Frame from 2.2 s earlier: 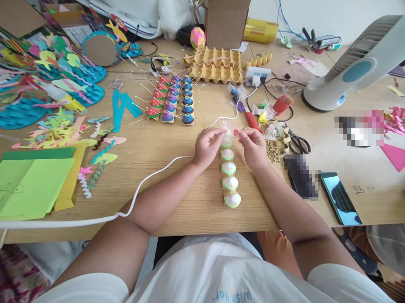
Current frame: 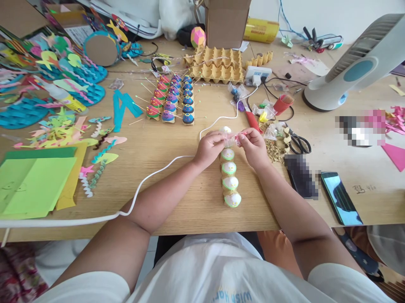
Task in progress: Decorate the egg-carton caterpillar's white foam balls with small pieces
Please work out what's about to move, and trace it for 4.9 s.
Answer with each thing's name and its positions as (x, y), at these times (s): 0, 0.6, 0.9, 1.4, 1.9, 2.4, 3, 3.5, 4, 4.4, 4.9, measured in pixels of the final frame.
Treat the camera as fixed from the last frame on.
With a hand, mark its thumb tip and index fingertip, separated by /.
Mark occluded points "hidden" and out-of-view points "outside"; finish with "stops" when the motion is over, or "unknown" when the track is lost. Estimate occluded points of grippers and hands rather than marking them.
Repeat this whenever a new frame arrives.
small clear bag of pink pieces: (232, 140) (231, 140) (230, 140) (229, 141) (230, 142) (231, 142) (234, 140) (233, 140) (235, 138) (252, 130) (246, 137)
left hand: (228, 139)/(234, 135) (231, 138)/(231, 137) (230, 138)/(232, 134) (231, 140)/(232, 138) (235, 142)/(233, 140) (229, 138)/(228, 137) (230, 138)/(232, 135) (230, 139)/(229, 138) (230, 137)/(230, 135) (226, 132)/(225, 131) (222, 128)/(224, 130)
right hand: (239, 135)/(241, 137) (240, 134)/(238, 140) (233, 140)/(235, 138) (235, 139)/(235, 139) (235, 141)/(238, 141) (239, 136)/(240, 138) (244, 132)/(245, 135) (244, 132)/(246, 136) (237, 135)/(240, 135) (253, 129)/(258, 125) (250, 138)/(248, 134)

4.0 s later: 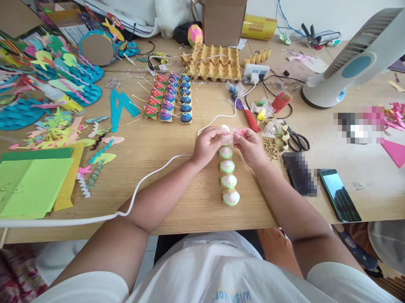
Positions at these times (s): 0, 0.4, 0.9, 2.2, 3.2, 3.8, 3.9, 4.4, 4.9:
small clear bag of pink pieces: (233, 136) (250, 128) (244, 136) (240, 138) stops
left hand: (227, 135)/(228, 134) (224, 130)/(222, 129) (220, 126)/(222, 128) (213, 127)/(231, 139) (212, 124)/(228, 137) (215, 125)/(229, 142) (214, 125)/(229, 142) (216, 126)/(228, 140) (215, 126)/(229, 138)
right hand: (235, 133)/(237, 133) (251, 127)/(256, 123) (249, 136)/(246, 132) (228, 141)/(240, 120) (233, 135)/(230, 134) (227, 140)/(231, 134) (226, 140)/(230, 134) (229, 139)/(230, 138) (231, 138)/(231, 139)

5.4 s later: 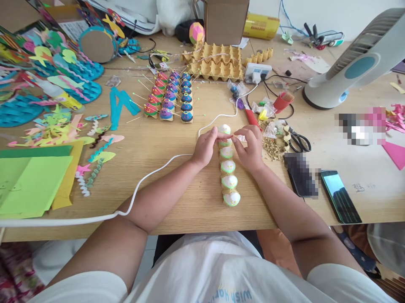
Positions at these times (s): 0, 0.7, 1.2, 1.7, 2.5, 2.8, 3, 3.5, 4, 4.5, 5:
left hand: (214, 123)/(229, 140) (215, 125)/(229, 141) (235, 141)/(235, 141) (234, 138)/(228, 143) (226, 130)/(228, 135) (223, 129)/(231, 139) (221, 128)/(230, 139) (221, 125)/(222, 134) (215, 120)/(215, 133) unknown
right hand: (232, 138)/(232, 135) (230, 140)/(227, 135) (238, 137)/(231, 135) (240, 138)/(229, 139) (241, 135)/(230, 140) (231, 138)/(233, 138) (232, 138)/(233, 138) (236, 134)/(238, 136) (239, 130)/(240, 138) (235, 129)/(242, 145) (238, 130)/(239, 143)

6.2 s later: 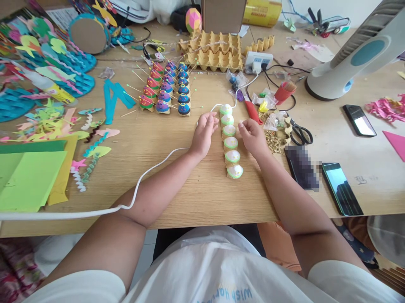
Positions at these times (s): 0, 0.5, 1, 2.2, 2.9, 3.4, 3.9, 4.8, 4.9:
egg-carton strip with white and green foam balls: (230, 142) (231, 142) (231, 142) (230, 132) stops
left hand: (209, 112)/(216, 115) (221, 123)/(222, 121) (213, 116)/(217, 114) (206, 114)/(212, 111) (205, 111)/(216, 111) (219, 119)/(217, 117) (233, 132)/(231, 126) (230, 126)/(230, 131) (223, 122)/(230, 130)
right hand: (236, 121)/(242, 130) (240, 120)/(245, 132) (238, 118)/(243, 130) (236, 119)/(237, 128) (236, 121)/(240, 128) (239, 118)/(244, 126) (244, 120)/(240, 135) (230, 131)/(228, 132) (234, 129)/(232, 132)

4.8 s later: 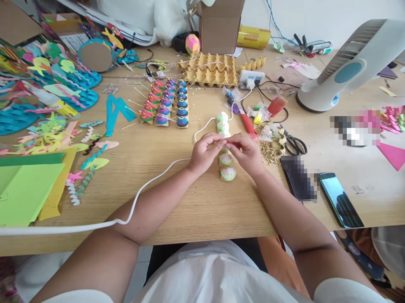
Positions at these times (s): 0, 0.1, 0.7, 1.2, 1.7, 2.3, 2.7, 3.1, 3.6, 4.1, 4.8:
left hand: (225, 139)/(226, 143) (218, 135)/(226, 142) (223, 135)/(220, 137) (206, 125)/(225, 140) (206, 127)/(229, 142) (206, 127)/(230, 144) (210, 129)/(231, 147) (209, 129)/(230, 148) (203, 124)/(229, 145) stops
right hand: (225, 144)/(224, 143) (229, 141)/(228, 144) (236, 133)/(236, 139) (229, 139)/(230, 140) (225, 144)/(224, 137) (223, 147)/(224, 135) (223, 145)/(224, 135) (224, 146)/(224, 135) (224, 147)/(224, 136) (225, 145)/(226, 136) (225, 145)/(226, 145)

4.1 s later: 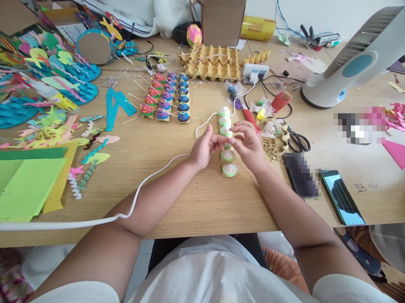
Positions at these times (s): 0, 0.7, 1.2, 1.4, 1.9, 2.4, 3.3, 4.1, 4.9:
left hand: (206, 118)/(230, 141) (205, 119)/(229, 142) (209, 124)/(233, 148) (212, 128)/(231, 152) (211, 127)/(233, 149) (211, 127)/(232, 151) (208, 127)/(231, 148) (206, 125)/(230, 146) (201, 123)/(229, 138)
right hand: (228, 140)/(228, 131) (228, 141)/(228, 141) (224, 142)/(226, 137) (227, 139)/(226, 135) (225, 140)/(225, 134) (226, 140)/(225, 134) (228, 140)/(225, 140) (227, 141)/(224, 139) (228, 138)/(230, 140)

